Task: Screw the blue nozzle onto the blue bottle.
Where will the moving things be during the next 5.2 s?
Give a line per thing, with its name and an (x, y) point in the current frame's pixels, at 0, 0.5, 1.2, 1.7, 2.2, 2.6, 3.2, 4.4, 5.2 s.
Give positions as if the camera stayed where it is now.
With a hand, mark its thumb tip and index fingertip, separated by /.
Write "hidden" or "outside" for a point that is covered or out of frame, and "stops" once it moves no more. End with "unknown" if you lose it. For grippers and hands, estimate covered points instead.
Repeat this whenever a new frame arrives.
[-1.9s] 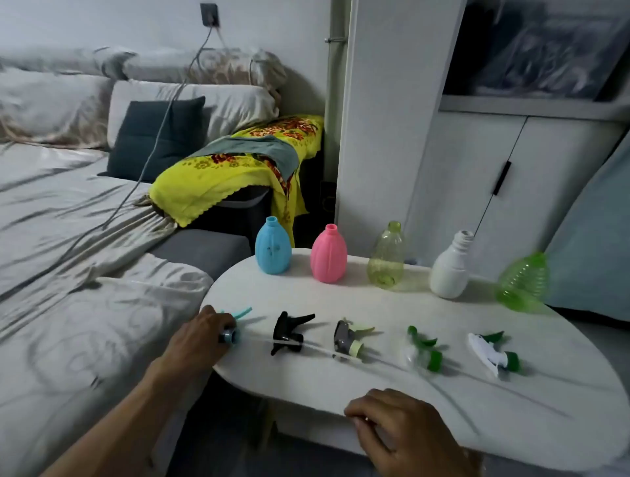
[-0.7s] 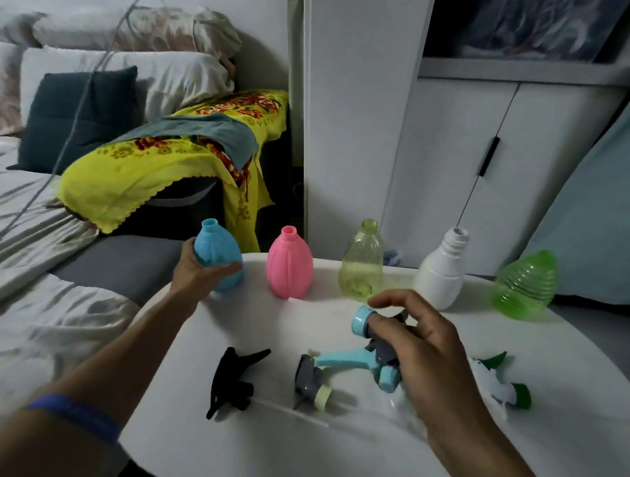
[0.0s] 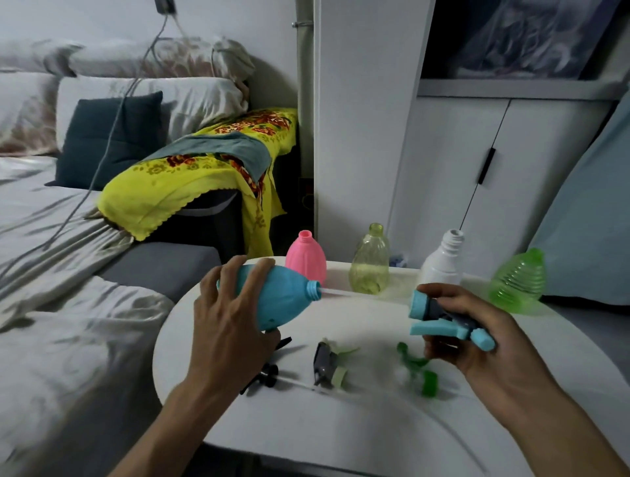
blue plastic bottle: (276, 296) (329, 321) (339, 336) (333, 331) (332, 342) (342, 339) (342, 346) (347, 346) (357, 325)
blue and gray spray nozzle: (450, 322) (402, 317) (414, 309) (403, 315) (398, 343) (412, 337) (417, 345) (423, 311) (439, 325)
left hand: (274, 338)/(269, 267) (324, 365)/(326, 290) (343, 382)/(337, 297) (334, 378)/(333, 295) (327, 387)/(334, 305) (341, 392)/(346, 303) (338, 396)/(346, 307) (356, 395)/(351, 306) (345, 354)/(370, 301)
right hand: (443, 307)/(416, 298) (389, 322)/(377, 319) (389, 329)/(402, 293) (376, 338)/(399, 270) (374, 362)/(377, 332) (387, 358)/(399, 344) (389, 365)/(400, 339) (403, 338)/(396, 318) (410, 320)/(392, 315)

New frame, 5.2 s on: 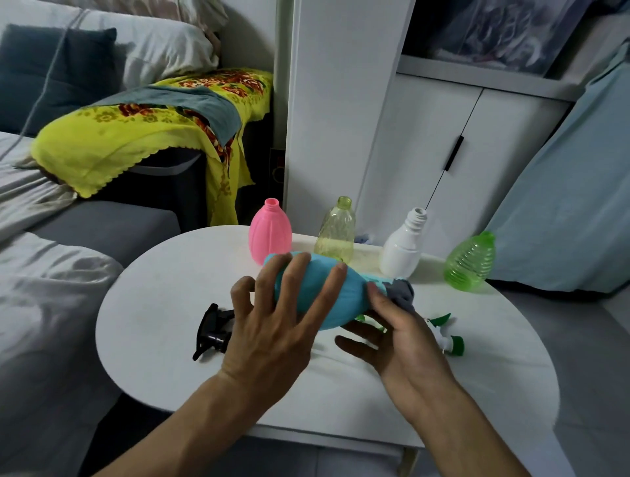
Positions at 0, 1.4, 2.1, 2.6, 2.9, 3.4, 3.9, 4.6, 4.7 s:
blue plastic bottle: (317, 291) (350, 331) (352, 356) (345, 326) (337, 311) (338, 316) (342, 315) stops
blue and gray spray nozzle: (396, 294) (424, 240) (415, 253) (417, 261) (417, 270) (420, 262) (426, 254) (419, 252) (417, 255)
left hand: (304, 320)/(332, 268) (336, 346)/(351, 305) (346, 376)/(369, 331) (364, 383)/(347, 298) (354, 367)/(335, 277) (348, 352)/(336, 278) (354, 345)/(338, 284) (356, 358)/(337, 282) (359, 370)/(337, 280)
right hand: (369, 288)/(353, 283) (411, 275)/(384, 255) (398, 283)/(373, 270) (379, 279)/(371, 274) (386, 279)/(373, 270) (393, 274)/(377, 267) (399, 274)/(384, 268) (391, 276)/(379, 269) (383, 276)/(372, 268)

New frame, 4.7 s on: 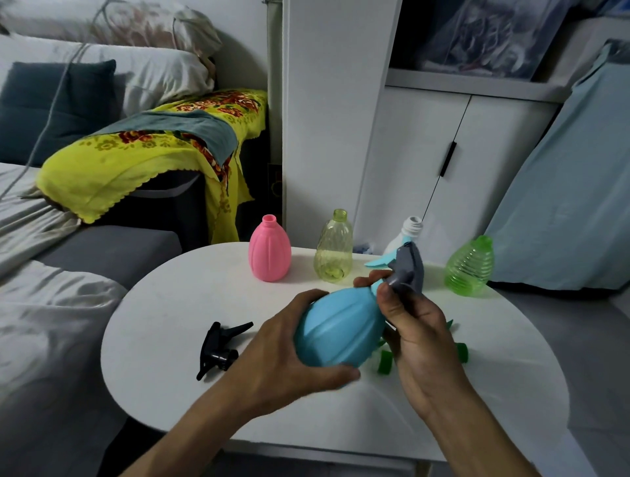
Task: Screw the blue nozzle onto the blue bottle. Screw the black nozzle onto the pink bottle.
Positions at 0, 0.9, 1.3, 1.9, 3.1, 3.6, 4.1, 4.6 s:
blue plastic bottle: (341, 330) (202, 246) (203, 238) stops
blue and gray spray nozzle: (406, 268) (194, 195) (196, 191) stops
pink plastic bottle: (269, 250) (269, 250) (269, 250) (269, 250) (264, 263) (264, 300) (280, 306) (289, 319)
black spray nozzle: (217, 349) (217, 349) (217, 349) (216, 344) (457, 245) (413, 250) (352, 298) (350, 321)
left hand: (358, 384)/(334, 294) (219, 257)/(193, 224) (215, 251)/(192, 221) (196, 271)/(191, 251) (273, 305)/(253, 243) (270, 347)/(252, 271) (286, 349)/(276, 270) (291, 365)/(291, 281)
right hand: (377, 288)/(367, 281) (279, 342)/(280, 314) (278, 352)/(276, 324) (221, 407)/(219, 359) (431, 265)/(472, 223) (395, 274)/(430, 223) (339, 316)/(342, 286) (331, 336)/(327, 316)

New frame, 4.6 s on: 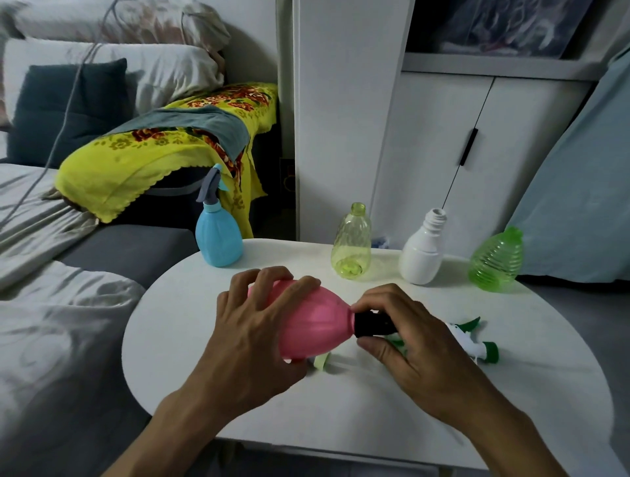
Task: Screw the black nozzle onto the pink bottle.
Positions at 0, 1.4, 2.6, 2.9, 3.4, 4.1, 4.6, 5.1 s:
pink plastic bottle: (310, 320) (322, 337) (308, 319) (311, 314) (308, 322) (350, 342) (362, 355) (358, 356)
black spray nozzle: (376, 323) (400, 347) (385, 324) (385, 316) (402, 330) (419, 251) (415, 246) (407, 245)
left hand: (314, 368)/(312, 280) (332, 389)/(330, 296) (311, 367)/(310, 282) (317, 357)/(307, 273) (323, 370)/(310, 273) (359, 371)/(354, 304) (370, 376)/(370, 315) (350, 364)/(365, 334)
right hand: (356, 339)/(351, 317) (411, 367)/(368, 316) (401, 304)/(423, 342) (393, 290)/(396, 315) (409, 285)/(390, 298) (402, 283)/(384, 271) (409, 276)/(392, 272) (411, 274)/(385, 264)

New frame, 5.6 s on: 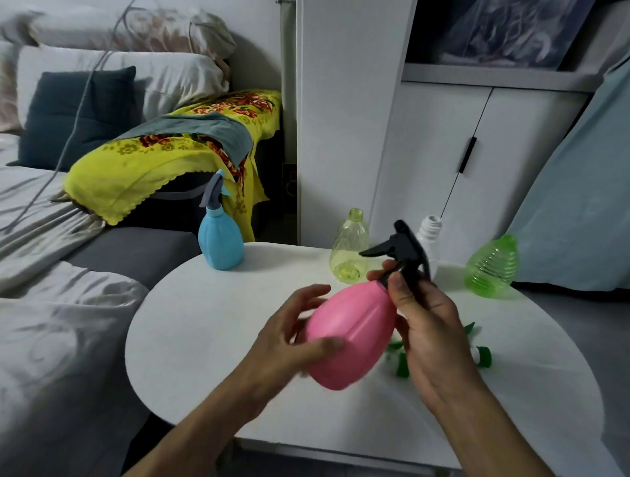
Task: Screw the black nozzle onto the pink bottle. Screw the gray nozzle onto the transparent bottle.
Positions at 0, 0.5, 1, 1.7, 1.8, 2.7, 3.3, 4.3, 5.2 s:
pink plastic bottle: (349, 333) (299, 286) (281, 243) stops
black spray nozzle: (403, 254) (308, 228) (282, 197) stops
transparent yellowish bottle: (349, 248) (349, 248) (349, 248) (349, 248) (349, 248) (358, 247) (295, 316) (303, 320) (299, 325)
gray and pale green spray nozzle: (311, 357) (311, 357) (311, 357) (303, 348) (300, 349) (519, 234) (522, 236) (368, 290) (376, 321)
left hand: (349, 350)/(338, 291) (326, 308)/(290, 247) (296, 251)/(272, 219) (262, 266)/(253, 242) (271, 273)/(269, 250) (375, 265)/(352, 229) (309, 349)/(294, 287) (307, 354)/(303, 293) (300, 359)/(308, 297)
right hand: (391, 277)/(374, 269) (312, 301)/(329, 265) (332, 307)/(328, 299) (307, 356)/(311, 343) (310, 358)/(310, 352) (509, 253)/(507, 236) (499, 255)/(508, 247) (353, 301)/(372, 272) (349, 337)/(357, 316)

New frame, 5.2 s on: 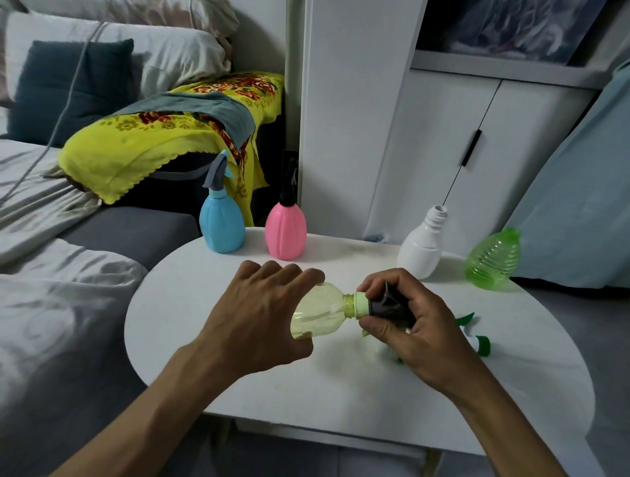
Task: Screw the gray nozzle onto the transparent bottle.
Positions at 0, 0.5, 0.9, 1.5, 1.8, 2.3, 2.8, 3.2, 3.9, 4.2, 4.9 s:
transparent yellowish bottle: (307, 310) (297, 303) (299, 302) (302, 301) (306, 299) (306, 298) (308, 305) (333, 378) (350, 352) (347, 382) (351, 396)
gray and pale green spray nozzle: (387, 307) (387, 305) (393, 308) (397, 312) (399, 311) (399, 310) (401, 315) (396, 248) (397, 247) (404, 259) (436, 288)
left hand: (308, 343)/(317, 282) (304, 332)/(314, 272) (302, 327)/(315, 271) (306, 324)/(319, 267) (309, 325)/(322, 269) (309, 323)/(323, 268) (318, 339)/(329, 280) (360, 361)/(376, 334) (393, 369)/(373, 313) (370, 388)/(385, 361) (388, 408)/(392, 360)
right hand: (360, 322)/(369, 301) (357, 309)/(366, 277) (357, 317)/(370, 280) (365, 302)/(371, 276) (364, 302)/(371, 277) (366, 303)/(375, 274) (370, 301)/(371, 287) (397, 289)/(363, 265) (395, 278)/(377, 269) (397, 283)/(368, 271) (389, 300)/(397, 328)

